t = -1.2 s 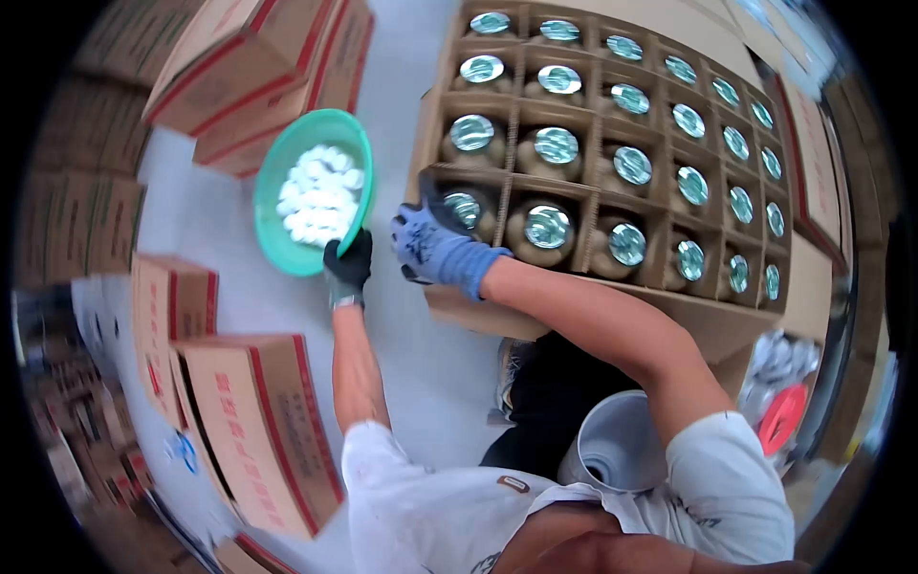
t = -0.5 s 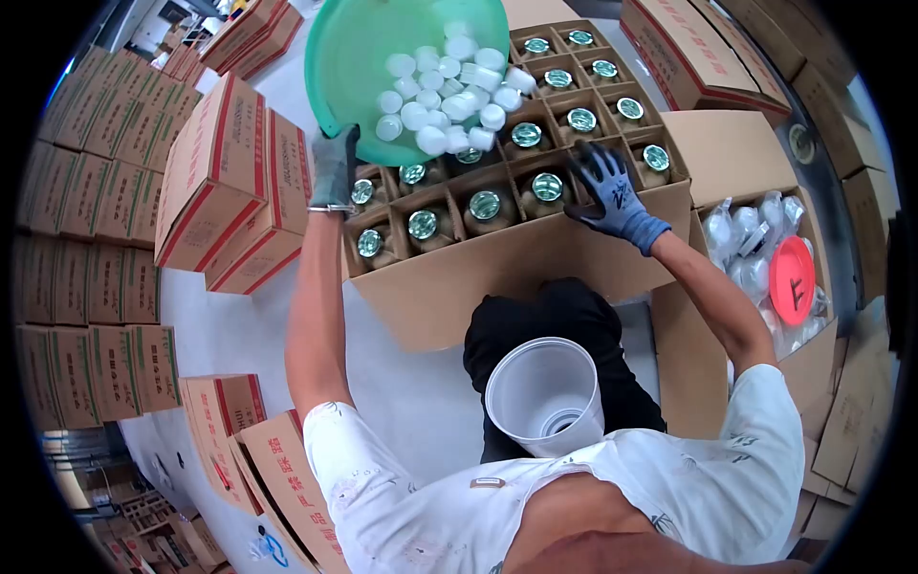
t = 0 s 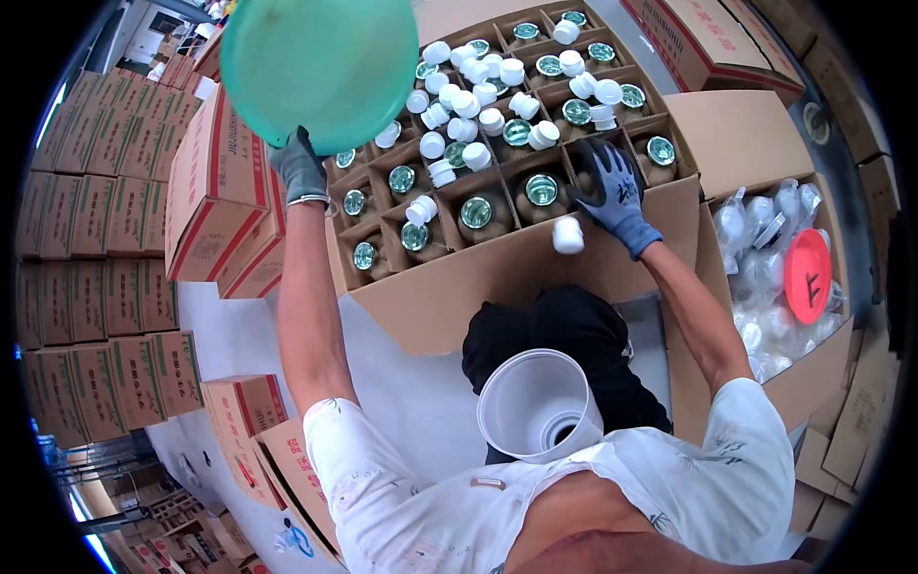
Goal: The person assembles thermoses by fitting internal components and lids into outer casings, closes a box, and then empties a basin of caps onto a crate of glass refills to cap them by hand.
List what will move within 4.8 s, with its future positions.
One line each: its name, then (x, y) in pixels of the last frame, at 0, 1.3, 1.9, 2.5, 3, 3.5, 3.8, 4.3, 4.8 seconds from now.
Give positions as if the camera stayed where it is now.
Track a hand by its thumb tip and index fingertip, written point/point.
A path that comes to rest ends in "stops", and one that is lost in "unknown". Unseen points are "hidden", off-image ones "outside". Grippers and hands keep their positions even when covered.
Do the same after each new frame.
green plastic basin: (320, 60) (346, 79) stops
white cap: (420, 211) (371, 225) (366, 241) (362, 254) stops
white cap: (442, 172) (442, 172) (442, 172) (408, 193) (410, 215) (412, 234) stops
white cap: (476, 156) (476, 156) (476, 156) (476, 156) (476, 156) (463, 178) (454, 194) (480, 212) (480, 209)
white cap: (568, 235) hidden hidden (677, 267) (670, 205) (657, 148) (649, 147) (655, 148) (661, 150)
white cap: (602, 116) (602, 116) (602, 116) (602, 116) (602, 116) (602, 116) (602, 116) (600, 134) (603, 150)
left hand: (303, 120)/(286, 115) (366, 226)/(347, 217) (375, 242)/(361, 239) (424, 196)/(396, 191) (442, 233)/(408, 210) (490, 160)/(484, 137) (437, 191)/(442, 177) (470, 217)/(467, 194) (466, 205)/(462, 198)
right hand: (572, 187)/(584, 140) (633, 303)/(644, 295) (634, 285)/(642, 280) (663, 274)/(680, 255) (626, 147)/(637, 112) (632, 154)/(667, 122) (624, 160)/(658, 119) (608, 142)/(583, 116) (578, 180)/(585, 138)

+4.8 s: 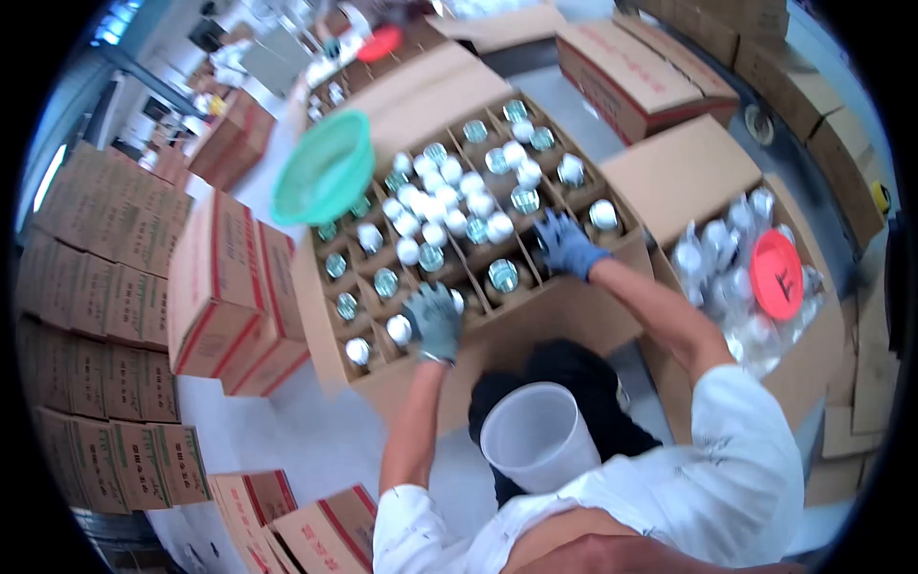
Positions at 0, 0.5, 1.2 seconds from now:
left hand: (441, 299)/(438, 294) (470, 294)/(459, 285) (496, 237)/(479, 214)
right hand: (536, 260)/(536, 222) (550, 208)/(545, 179) (554, 181)/(555, 153)

